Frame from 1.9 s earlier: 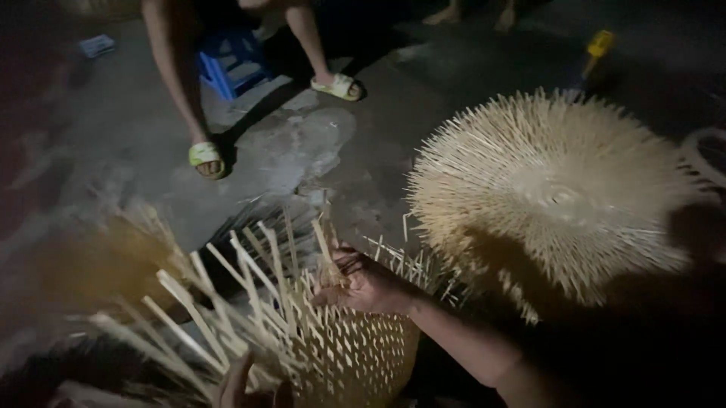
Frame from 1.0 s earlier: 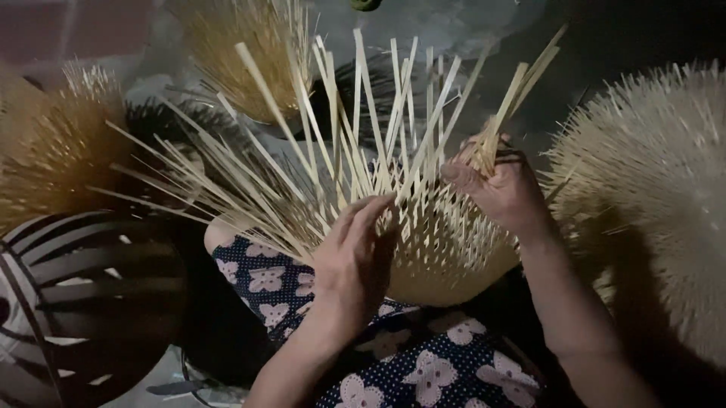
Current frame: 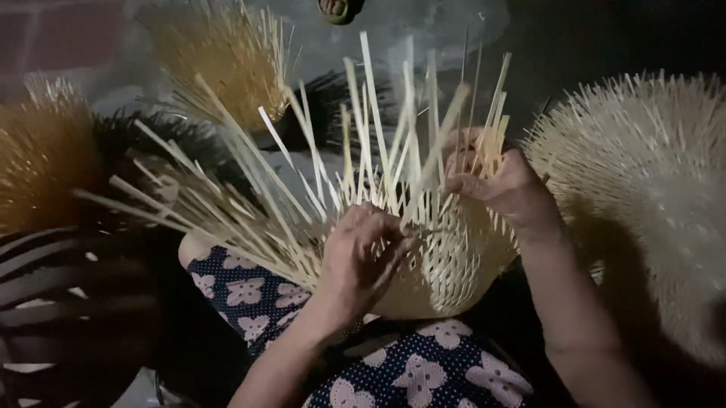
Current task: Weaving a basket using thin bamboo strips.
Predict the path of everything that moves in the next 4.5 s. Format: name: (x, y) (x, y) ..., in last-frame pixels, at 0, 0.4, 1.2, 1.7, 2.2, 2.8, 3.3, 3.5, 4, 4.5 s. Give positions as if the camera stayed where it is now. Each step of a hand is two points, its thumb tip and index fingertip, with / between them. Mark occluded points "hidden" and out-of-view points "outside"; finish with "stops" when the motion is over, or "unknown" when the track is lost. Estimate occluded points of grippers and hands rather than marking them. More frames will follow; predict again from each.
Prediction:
left hand: (408, 234)/(405, 228) (407, 249)/(422, 231) (419, 232)/(411, 224) (406, 238)/(411, 218) (367, 212)/(369, 173) (381, 214)/(382, 166) (381, 217)/(390, 195) (385, 229)/(372, 230) (408, 237)/(407, 234) (423, 244)/(422, 239)
right hand: (450, 178)/(447, 153) (445, 183)/(451, 148) (436, 214)/(438, 208) (443, 195)/(451, 177) (449, 192)/(470, 156) (443, 188)/(453, 168) (444, 185)/(454, 167) (445, 181)/(460, 160) (442, 186)/(447, 163) (426, 202)/(424, 163)

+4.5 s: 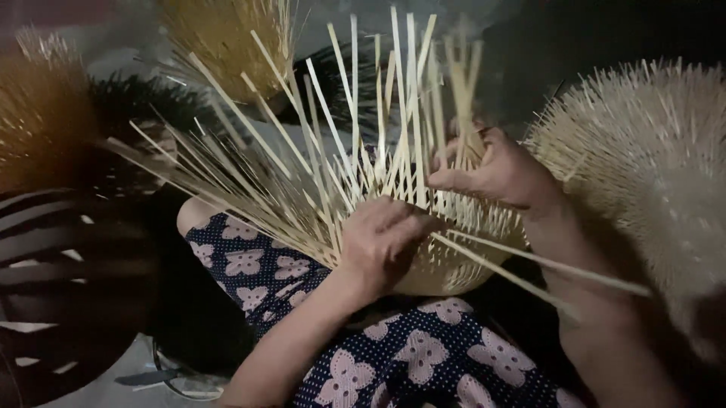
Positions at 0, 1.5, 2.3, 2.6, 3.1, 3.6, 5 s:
partly woven bamboo basket: (417, 221) (414, 214) (417, 213) (416, 220) (421, 219) (416, 219) (423, 239)
left hand: (433, 226)/(433, 221) (367, 198)/(373, 168) (395, 212)/(388, 205) (408, 215)/(405, 209) (426, 224)/(424, 217) (419, 205)/(408, 207) (420, 219)/(420, 217)
right hand: (438, 184)/(437, 145) (455, 160)/(466, 148) (460, 155)/(472, 139) (450, 158)/(463, 147) (444, 181)/(447, 126) (441, 197)/(447, 186) (454, 178)/(471, 140)

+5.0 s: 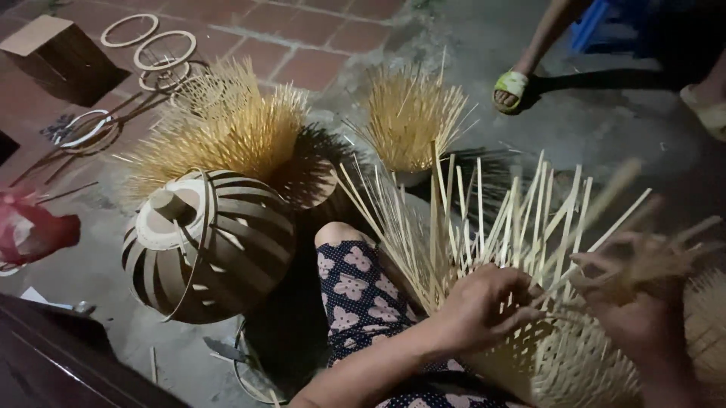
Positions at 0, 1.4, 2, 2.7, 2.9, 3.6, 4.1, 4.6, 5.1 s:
partly woven bamboo basket: (528, 323) (535, 320) (539, 330) (537, 331) (541, 331) (537, 303) (531, 308) (543, 328) (545, 332)
left hand: (532, 301)/(532, 300) (535, 325)/(542, 309) (540, 335)/(561, 322) (540, 305)/(531, 301) (537, 297)/(537, 298) (526, 298)/(537, 289) (501, 273)/(508, 246) (520, 306)/(524, 277) (536, 315)/(545, 305)
right hand: (577, 277)/(604, 249) (550, 286)/(575, 227) (550, 285)/(560, 286) (560, 306)/(567, 295) (560, 299)/(570, 291) (567, 264)/(588, 254) (575, 280)/(592, 263) (583, 285)/(592, 275) (589, 285)/(601, 293)

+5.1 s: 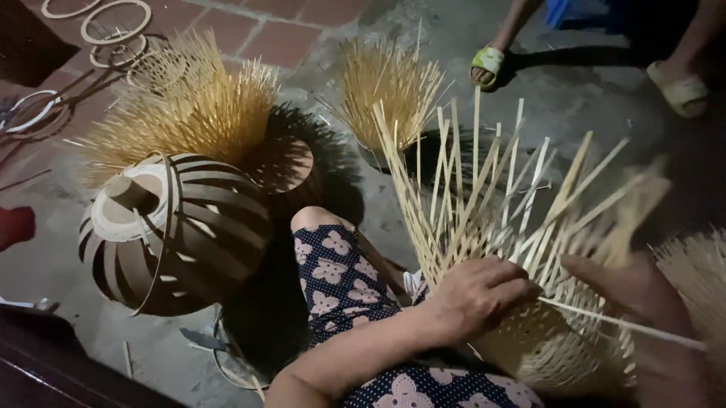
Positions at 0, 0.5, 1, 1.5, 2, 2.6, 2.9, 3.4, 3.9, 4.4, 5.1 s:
partly woven bamboo basket: (531, 308) (534, 309) (531, 305) (529, 286) (533, 279) (526, 279) (532, 280) (526, 281) (523, 282) (519, 278) (532, 287)
left hand: (523, 293)/(532, 283) (516, 310)/(532, 290) (515, 300)/(526, 286) (518, 299)/(527, 284) (514, 292)/(524, 280) (516, 280)/(517, 266) (528, 280)/(527, 257) (516, 275)/(518, 262) (527, 288)/(520, 278) (510, 268)/(509, 268) (518, 276)/(519, 257)
right hand: (572, 263)/(583, 270) (557, 268)/(572, 239) (535, 259)/(559, 232) (539, 269)/(540, 236) (544, 265)/(557, 244) (547, 270)/(550, 260) (551, 273)/(569, 242) (561, 270)/(572, 243) (568, 274)/(578, 238) (550, 265)/(568, 242) (621, 250)/(613, 257)

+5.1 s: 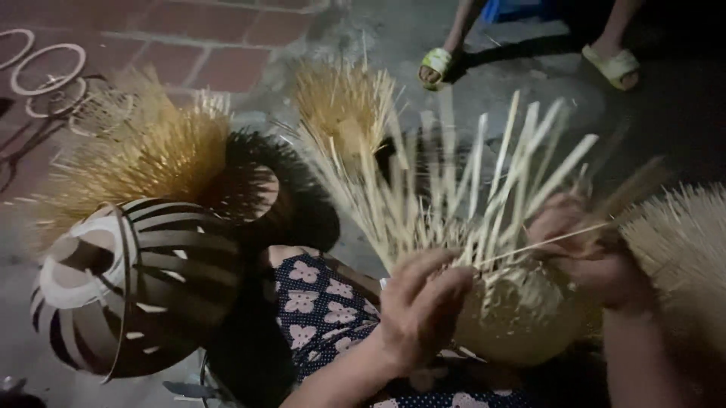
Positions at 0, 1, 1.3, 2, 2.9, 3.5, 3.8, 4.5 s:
partly woven bamboo basket: (488, 289) (476, 287) (470, 272) (472, 274) (480, 276) (491, 275) stops
left hand: (470, 283)/(465, 266) (449, 276)/(443, 264) (446, 271)/(433, 269) (450, 274)/(444, 243) (445, 286)/(448, 240) (457, 288)/(447, 279) (485, 288)/(475, 280) (493, 289)/(497, 285)
right hand: (562, 236)/(557, 244) (519, 239)/(532, 204) (513, 239)/(510, 215) (516, 241)/(521, 236) (514, 244)/(516, 225) (510, 240)/(514, 231) (503, 236)/(492, 208) (518, 260)/(518, 235)

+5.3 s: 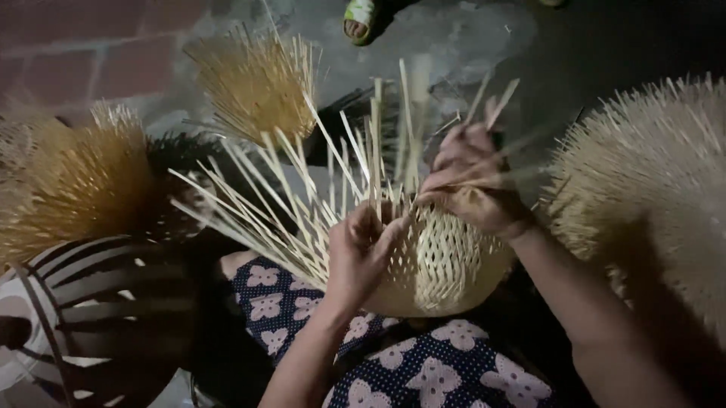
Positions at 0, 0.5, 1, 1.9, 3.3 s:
left hand: (402, 221)/(398, 219) (408, 228)/(409, 226) (421, 226)/(403, 196) (400, 240)/(406, 220) (417, 220)/(407, 223)
right hand: (426, 200)/(424, 193) (436, 187)/(448, 152) (434, 186)/(456, 132) (434, 180)/(441, 136) (452, 204)/(452, 193)

